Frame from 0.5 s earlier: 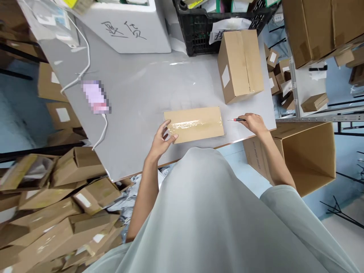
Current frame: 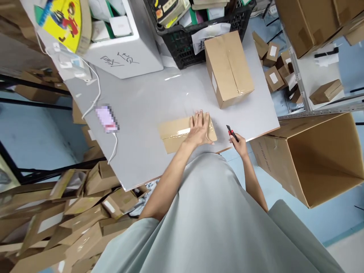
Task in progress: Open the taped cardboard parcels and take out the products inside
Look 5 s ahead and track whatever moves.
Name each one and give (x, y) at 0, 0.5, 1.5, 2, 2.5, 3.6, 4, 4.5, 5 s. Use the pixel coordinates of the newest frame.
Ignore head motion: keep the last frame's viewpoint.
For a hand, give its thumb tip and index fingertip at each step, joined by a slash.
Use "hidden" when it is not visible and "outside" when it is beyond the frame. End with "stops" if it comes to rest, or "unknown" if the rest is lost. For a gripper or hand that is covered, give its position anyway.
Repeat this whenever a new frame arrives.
long taped cardboard parcel: (185, 133) (199, 126) (177, 138) (174, 139) (177, 138) (175, 138) (180, 139) (179, 138) (177, 137)
red and black utility knife: (233, 133) (232, 130) (174, 156) (165, 155) (171, 158) (178, 159) (182, 169) (211, 142) (214, 138)
left hand: (214, 145)/(209, 113) (206, 150)/(182, 112) (157, 145)/(160, 135) (154, 146)/(159, 136) (157, 145)/(160, 136) (157, 147)/(157, 136) (161, 147)/(160, 136) (157, 144)/(158, 130) (199, 135)/(197, 122)
right hand: (230, 134)/(228, 135) (232, 128)/(229, 126) (174, 161)/(174, 149) (169, 164)/(169, 150) (173, 164)/(175, 152) (177, 163)/(177, 153) (183, 174)/(182, 164) (204, 144)/(209, 135) (210, 140)/(211, 139)

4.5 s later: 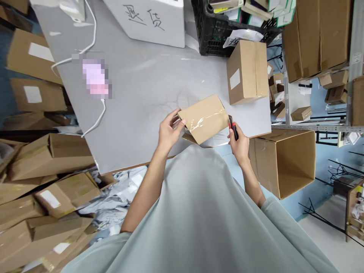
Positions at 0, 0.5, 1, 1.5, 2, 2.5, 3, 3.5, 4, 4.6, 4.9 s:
red and black utility knife: (234, 129) (238, 125) (236, 120) (234, 115) (235, 115) (238, 129) (237, 127) (235, 125) (235, 131) (234, 127) (236, 129)
left hand: (186, 120)/(181, 109) (226, 121)/(224, 109) (224, 121)/(223, 109) (223, 121)/(222, 109) (223, 119)/(222, 110) (223, 121)/(224, 111) stops
right hand: (230, 129)/(230, 124) (233, 127)/(229, 128) (230, 123)/(228, 117) (229, 119)/(228, 113) (230, 119)/(229, 120) (233, 134)/(232, 130) (230, 132)/(230, 124) (229, 132)/(230, 124) (231, 137)/(231, 129) (230, 132)/(230, 125) (232, 135)/(231, 131)

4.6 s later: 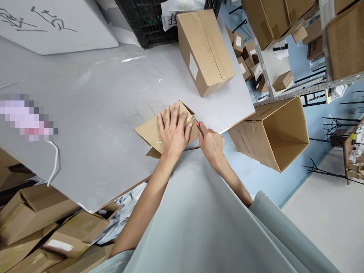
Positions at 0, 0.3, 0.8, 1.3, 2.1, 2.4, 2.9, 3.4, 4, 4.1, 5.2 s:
long taped cardboard parcel: (166, 130) (168, 129) (170, 127) (168, 128) (167, 131) (155, 136) (156, 142) (158, 145) (150, 141) (149, 138) (155, 130)
red and black utility knife: (199, 127) (203, 129) (216, 126) (215, 125) (211, 124) stops
left hand: (192, 125)/(189, 111) (191, 123)/(187, 110) (177, 122)/(174, 126) (169, 137)/(145, 127) (142, 144)/(130, 129) (122, 147)/(124, 141) (145, 161)/(138, 156) (156, 164)/(128, 149) (143, 155)/(136, 153) (145, 156)/(144, 153) (163, 156)/(171, 157)
right hand: (201, 132)/(200, 123) (205, 134)/(204, 129) (215, 121)/(214, 123) (206, 114)/(205, 111) (193, 118)/(196, 110) (190, 126)/(191, 120) (196, 135)/(200, 136) (191, 146)/(190, 123) (181, 118)/(177, 110) (175, 106)/(179, 106) (175, 95)/(184, 103)

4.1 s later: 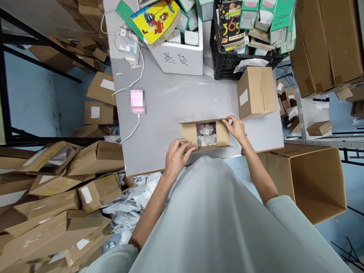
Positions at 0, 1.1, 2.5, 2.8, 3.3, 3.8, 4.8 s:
green and pink product box: (204, 142) (204, 142) (204, 142) (209, 142) (214, 141) (213, 141) (211, 140)
left hand: (193, 147)/(192, 145) (200, 153)/(204, 157) (179, 136)/(174, 123) (212, 149)/(215, 150) (205, 146)/(212, 139) (205, 147)/(211, 137) (204, 147)/(208, 133)
right hand: (223, 120)/(225, 120) (225, 112)/(229, 120) unknown

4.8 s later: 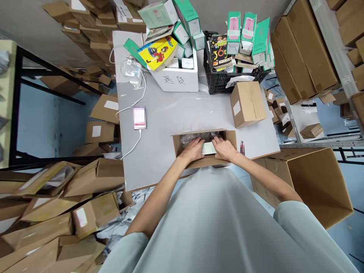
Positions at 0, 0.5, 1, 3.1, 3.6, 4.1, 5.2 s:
long taped cardboard parcel: (205, 148) (209, 147) (216, 139) (141, 165) (126, 164) stops
green and pink product box: (209, 148) (210, 152) (236, 139) (248, 109) (248, 109) (252, 107) (203, 144)
left hand: (203, 156)/(206, 142) (201, 132)/(203, 139) (206, 122)/(209, 130) (120, 178)/(122, 177) (132, 154)/(128, 146) (218, 139)/(216, 136) (200, 141)/(199, 140)
right hand: (218, 151)/(214, 144) (227, 155)/(221, 149) (248, 153)/(247, 138) unknown

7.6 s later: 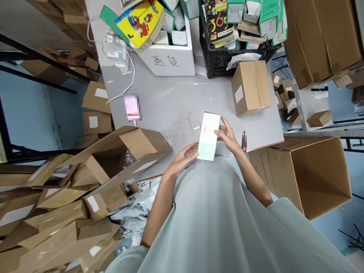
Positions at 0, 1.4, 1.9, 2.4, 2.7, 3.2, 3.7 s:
green and pink product box: (209, 136) (212, 139) (210, 141) (199, 153) (212, 140) (216, 140) (220, 143)
left hand: (200, 152)/(201, 143) (209, 155)/(202, 144) (206, 158)/(201, 143) (204, 151)/(197, 138) (202, 154)/(199, 138) (207, 154)/(208, 148) (215, 156)/(206, 149)
right hand: (213, 131)/(217, 114) (215, 128)/(219, 121) (213, 137)/(213, 126) (209, 164)/(201, 164) (217, 141)/(220, 131) (224, 125)/(220, 126) (225, 123)/(218, 119)

